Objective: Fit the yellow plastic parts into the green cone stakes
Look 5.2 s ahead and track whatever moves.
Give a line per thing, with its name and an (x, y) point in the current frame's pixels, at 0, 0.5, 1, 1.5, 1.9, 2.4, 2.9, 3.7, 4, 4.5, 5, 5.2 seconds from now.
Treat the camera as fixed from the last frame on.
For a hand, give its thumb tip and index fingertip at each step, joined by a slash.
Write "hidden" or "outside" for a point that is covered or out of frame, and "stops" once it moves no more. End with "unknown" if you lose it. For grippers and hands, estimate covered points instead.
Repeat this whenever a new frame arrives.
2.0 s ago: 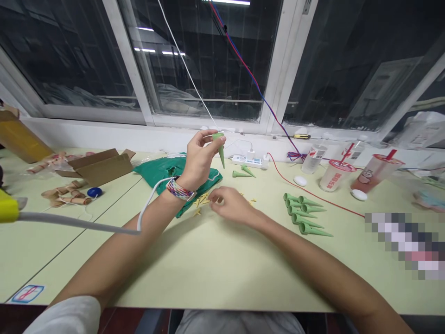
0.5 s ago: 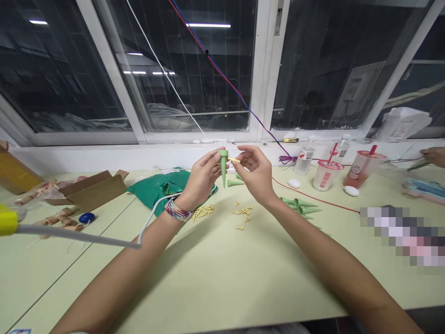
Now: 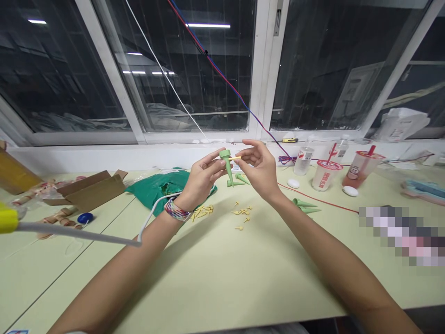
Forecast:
green cone stake: (227, 164) (229, 166) (228, 165) (231, 166) (232, 168) (231, 168) (219, 167) (223, 172) (224, 174) (227, 175) stops
yellow plastic valve stem: (235, 159) (236, 161) (235, 158) (236, 159) (235, 161) (237, 162) (225, 161) (229, 166) (231, 166) (232, 168) stops
left hand: (229, 161)/(227, 149) (231, 165)/(228, 149) (230, 164)/(226, 152) (232, 164)/(227, 159) (233, 166)/(227, 161) (233, 166)/(228, 160) (222, 162)/(220, 154) (231, 168)/(223, 160) (233, 169)/(224, 160) (235, 170)/(225, 163) (238, 173)/(227, 163) (239, 175)/(228, 162)
right hand: (235, 160)/(242, 144) (235, 161)/(241, 147) (234, 161)/(237, 160) (235, 161)/(236, 160) (235, 163)/(237, 163) (234, 164)/(236, 163) (243, 197)/(236, 195) (241, 171)/(241, 168) (243, 170)/(241, 169) (237, 172)/(236, 174) (236, 169)/(240, 180) (237, 165)/(241, 177)

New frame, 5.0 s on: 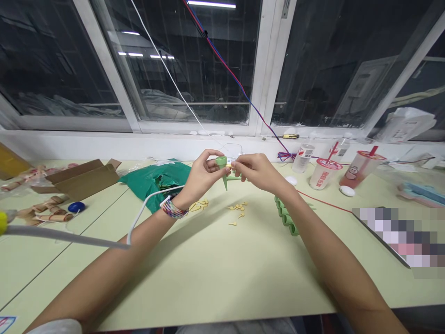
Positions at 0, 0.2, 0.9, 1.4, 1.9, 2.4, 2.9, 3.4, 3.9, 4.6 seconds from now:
left hand: (234, 169)/(223, 157) (235, 171)/(224, 157) (234, 169)/(223, 158) (235, 170)/(223, 158) (227, 170)/(222, 159) (234, 170)/(227, 166) (232, 170)/(227, 166) (228, 173)/(225, 159) (235, 172)/(226, 162) (234, 168)/(224, 165)
right hand: (232, 164)/(236, 176) (233, 161)/(237, 173) (232, 164)/(237, 169) (233, 162)/(237, 172) (228, 159)/(233, 168) (228, 161)/(236, 171) (229, 162)/(235, 173) (225, 155)/(239, 168) (230, 160)/(235, 171) (226, 158)/(235, 170)

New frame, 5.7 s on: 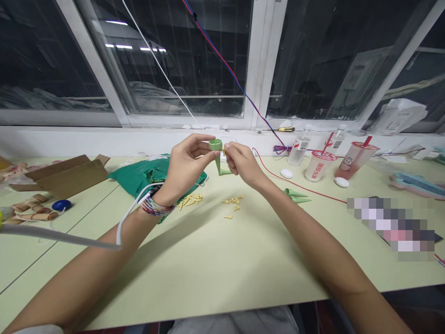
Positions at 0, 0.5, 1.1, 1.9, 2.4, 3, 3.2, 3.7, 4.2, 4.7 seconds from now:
green cone stake: (217, 154) (218, 157) (214, 152) (235, 163) (241, 166) stops
green cone stake: hidden hidden hidden hidden hidden (299, 192) (294, 191) (235, 161) (197, 146) (195, 149)
small yellow plastic cap: hidden (225, 147) (218, 141) hidden hidden hidden hidden hidden hidden hidden
left hand: (224, 153)/(217, 141) (223, 151)/(219, 147) (216, 148)/(208, 144) (215, 154)/(212, 134) (217, 155)/(219, 145) (220, 156)/(221, 151) (220, 157)/(221, 152) (233, 159)/(231, 164) (204, 136)/(201, 130) (193, 134)/(199, 129)
right hand: (220, 141)/(231, 158) (221, 148)/(231, 159) (215, 162)/(223, 163) (243, 169)/(243, 171) (245, 172)/(246, 169) (296, 194)/(287, 189) (293, 191)/(287, 190) (227, 162)/(231, 152) (212, 168)/(213, 169) (202, 203)/(201, 207)

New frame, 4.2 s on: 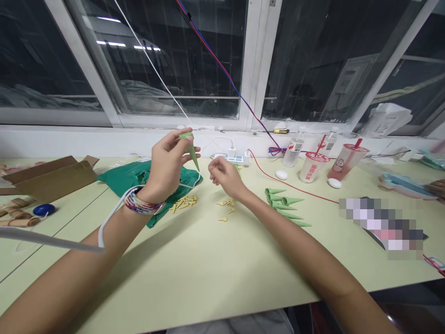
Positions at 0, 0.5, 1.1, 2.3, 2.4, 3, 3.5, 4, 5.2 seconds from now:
green cone stake: (191, 148) (189, 151) (189, 154) (192, 156) (192, 156) (194, 154) (192, 158) (189, 160) (183, 170)
yellow plastic valve stem: hidden hidden hidden (208, 174) (212, 164) (202, 159) (202, 158) (202, 159) (192, 168)
left hand: (198, 138)/(195, 132) (186, 136)/(193, 131) (187, 138)/(198, 135) (189, 143)/(200, 140) (189, 144)/(199, 140) (195, 134)/(203, 148) (192, 135)/(203, 154) (186, 136)/(198, 155) (181, 145)/(190, 163)
right hand: (206, 170)/(207, 171) (196, 206)/(195, 210) (200, 202)/(199, 205) (209, 179)/(204, 176) (209, 167)/(209, 162) (202, 160)/(204, 160) (199, 161)/(203, 159) (200, 162)/(203, 162) (193, 172)/(196, 174)

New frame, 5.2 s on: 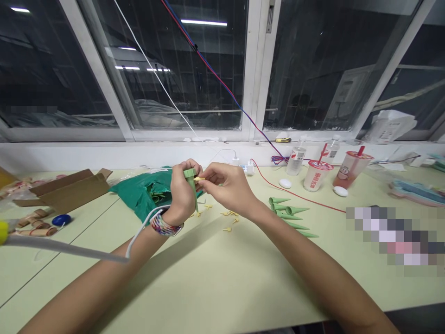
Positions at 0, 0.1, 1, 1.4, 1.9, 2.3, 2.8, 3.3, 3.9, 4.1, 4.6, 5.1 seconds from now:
green cone stake: (191, 181) (192, 181) (195, 178) (194, 179) (198, 181) (202, 183) (200, 179) (207, 175) (212, 172) stops
yellow plastic valve stem: (199, 179) (199, 179) (200, 182) (202, 178) (205, 176) (208, 176) (207, 175) (214, 169) (218, 166) stops
left hand: (188, 158)/(197, 174) (187, 158)/(198, 175) (195, 166)/(201, 178) (189, 154)/(199, 172) (190, 146)/(206, 170) (202, 150)/(207, 172) (209, 158)/(205, 164) (217, 174)/(210, 165) (224, 171)/(217, 167) stops
right hand: (199, 182)/(202, 184) (199, 183)/(203, 184) (199, 185)/(204, 188) (201, 186)/(205, 178) (232, 214)/(228, 214) (226, 208)/(223, 208) (223, 171)/(223, 170) (224, 172)/(221, 172) (223, 154)/(228, 173) (219, 168)/(224, 167) (222, 158)/(233, 176) (218, 160)/(232, 177)

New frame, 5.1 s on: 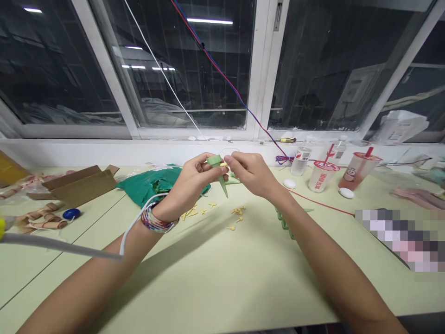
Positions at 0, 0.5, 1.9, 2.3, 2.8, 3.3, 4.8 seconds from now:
green cone stake: (219, 172) (217, 169) (214, 173) (216, 174) (218, 177) (215, 168) (216, 162)
left hand: (231, 170)/(225, 167) (222, 175)/(219, 166) (229, 173)/(220, 173) (230, 178)/(222, 173) (232, 175)/(223, 177) (228, 173)/(222, 167) (226, 164)/(216, 154)
right hand: (224, 158)/(237, 175) (220, 157)/(237, 176) (223, 159)/(230, 174) (223, 161)/(229, 175) (221, 165)/(227, 175) (218, 155)/(231, 173) (219, 171)/(226, 169)

